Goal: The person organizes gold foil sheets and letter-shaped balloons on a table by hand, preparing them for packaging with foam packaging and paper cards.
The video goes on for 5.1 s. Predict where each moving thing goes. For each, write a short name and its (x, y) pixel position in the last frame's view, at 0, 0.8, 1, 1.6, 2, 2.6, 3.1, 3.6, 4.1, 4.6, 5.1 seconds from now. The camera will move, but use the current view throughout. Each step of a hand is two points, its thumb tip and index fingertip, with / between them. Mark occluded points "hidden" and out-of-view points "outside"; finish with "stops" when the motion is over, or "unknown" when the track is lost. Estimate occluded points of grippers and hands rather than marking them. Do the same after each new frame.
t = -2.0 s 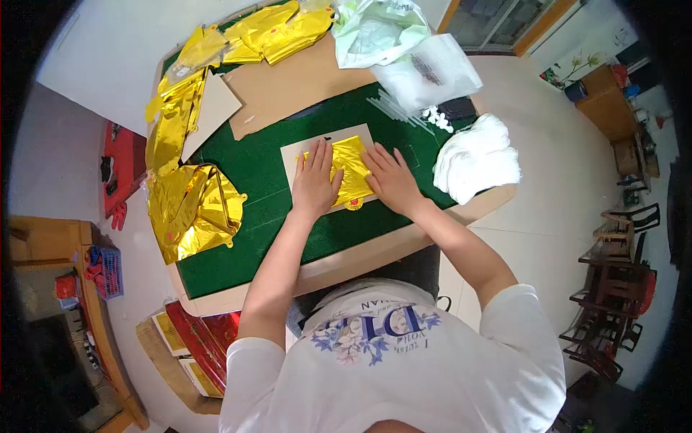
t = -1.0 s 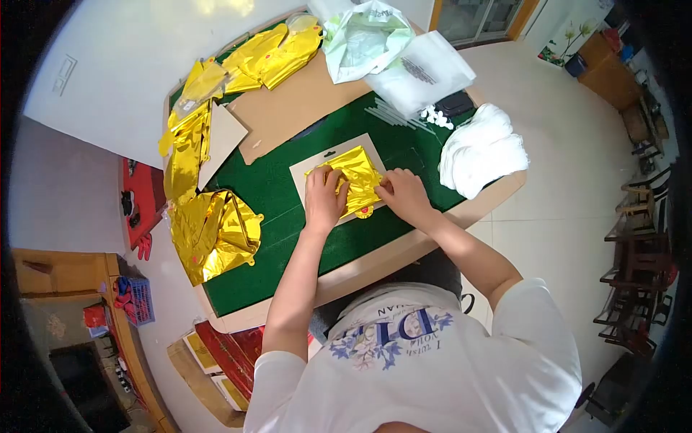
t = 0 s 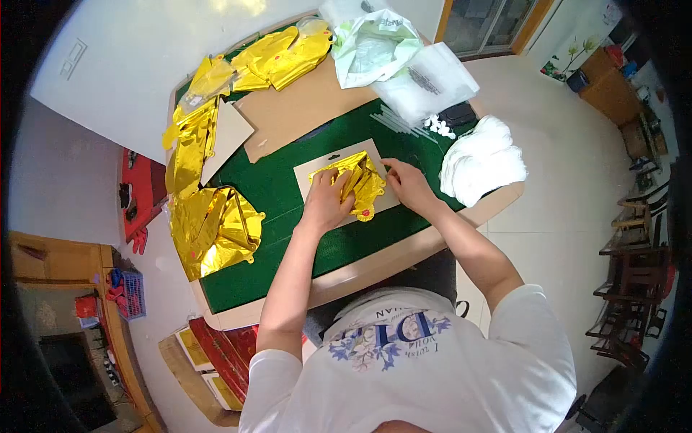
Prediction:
right hand: (390, 174)/(383, 165) (381, 186)/(372, 179) (380, 182)/(373, 173) (358, 177)/(366, 175) (368, 186)/(370, 175) (391, 187)/(383, 172) (371, 191)/(359, 173) (367, 210)/(353, 193) (380, 186)/(369, 164) (372, 189)/(363, 174) (389, 177)/(377, 167)

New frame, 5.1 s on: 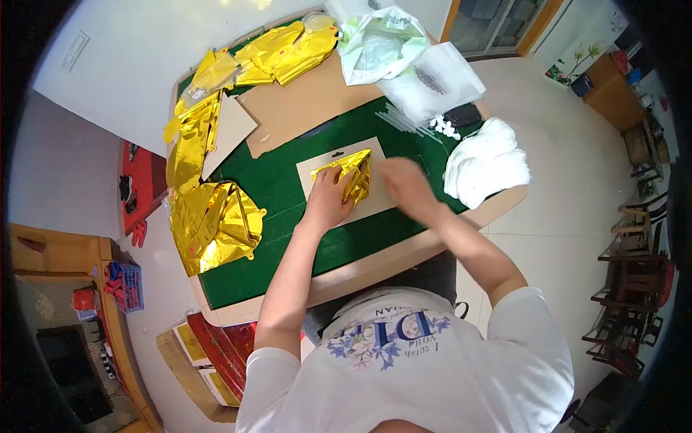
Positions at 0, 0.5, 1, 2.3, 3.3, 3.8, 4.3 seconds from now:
bunch of small white foam pieces: (449, 130) (429, 134) hidden hidden hidden hidden hidden
right hand: (393, 177)/(381, 165) (424, 139)/(430, 140) (364, 183)/(367, 183) (374, 189)/(374, 181) (356, 215)/(357, 199) (369, 199)/(369, 190) (374, 191)/(365, 181)

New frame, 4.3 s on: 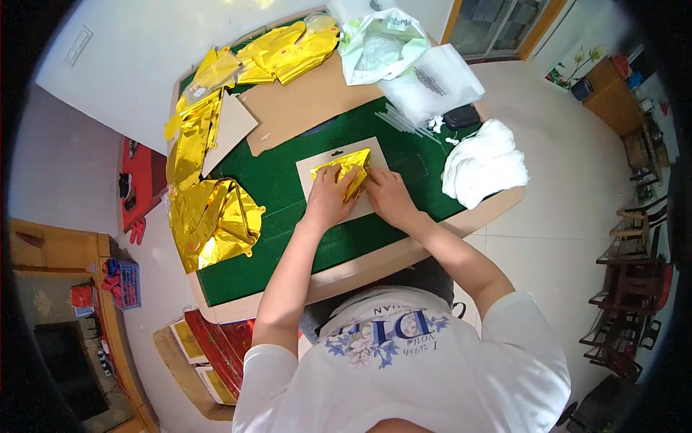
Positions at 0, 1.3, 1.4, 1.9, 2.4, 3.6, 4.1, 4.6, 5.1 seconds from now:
left hand: (352, 198)/(355, 169) (362, 200)/(356, 173) (363, 199)/(351, 170) (360, 200)/(350, 171) (360, 200)/(357, 172) (359, 200)/(348, 172) (327, 188)/(320, 168) (342, 182)/(329, 160) (348, 184)/(321, 163)
right hand: (373, 190)/(364, 180) (364, 171)/(359, 150) (364, 173)/(361, 151) (357, 177)/(358, 157) (393, 166)/(377, 156) (358, 173)/(357, 153) stops

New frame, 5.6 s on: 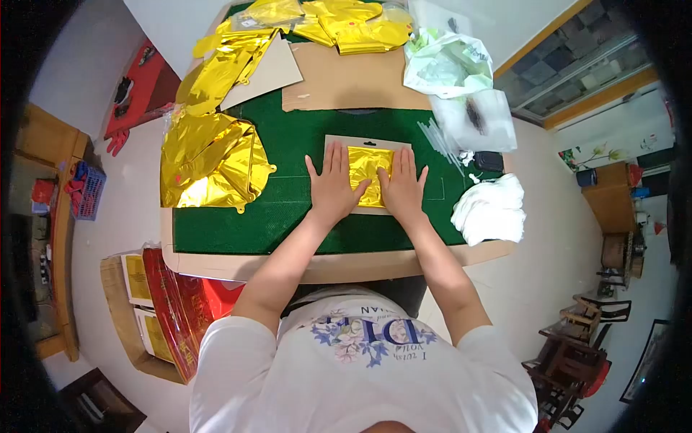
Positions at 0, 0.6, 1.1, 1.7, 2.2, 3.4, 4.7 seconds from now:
left hand: (366, 179)/(341, 146) (321, 143)/(322, 140) (340, 153)/(335, 146) (333, 147)/(330, 140) (334, 145)/(327, 138) (334, 151)/(339, 143) (336, 154)/(327, 145)
right hand: (382, 171)/(398, 149) (368, 169)/(380, 146) (364, 170)/(380, 146) (363, 173)/(380, 146) (362, 173)/(381, 146) (363, 172)/(374, 146) (361, 176)/(362, 153)

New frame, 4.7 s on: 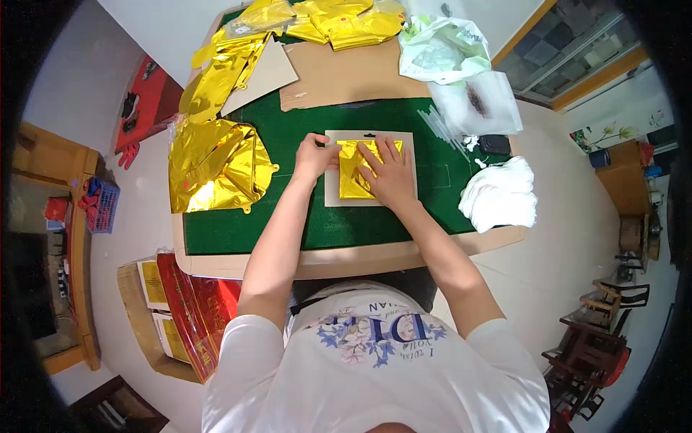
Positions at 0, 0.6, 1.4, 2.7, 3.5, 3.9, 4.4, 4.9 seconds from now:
left hand: (337, 148)/(327, 141) (344, 153)/(343, 147) (345, 148)/(336, 137) (341, 148)/(332, 136) (357, 167)/(358, 148) (358, 172)/(349, 145) (360, 173)/(347, 144) (348, 171)/(342, 146)

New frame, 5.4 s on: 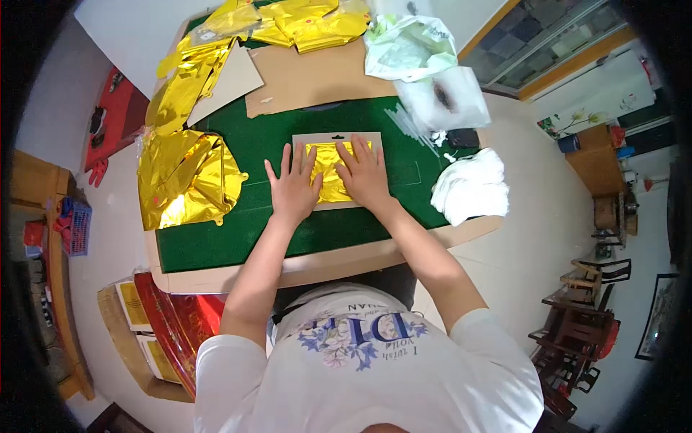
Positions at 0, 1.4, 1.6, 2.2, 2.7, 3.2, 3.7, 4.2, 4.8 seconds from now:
clear plastic packaging bag: (443, 101) (442, 98) (443, 97) (437, 96) (428, 99) (391, 100) (388, 103) (388, 103) (380, 103)
right hand: (339, 167)/(340, 143) (426, 121)/(437, 116) (426, 120)/(437, 115) (439, 111)/(444, 111) (424, 124)/(427, 125) (384, 122)/(385, 119) (327, 100)/(324, 96) (326, 104)/(326, 100) (390, 140)/(396, 131)

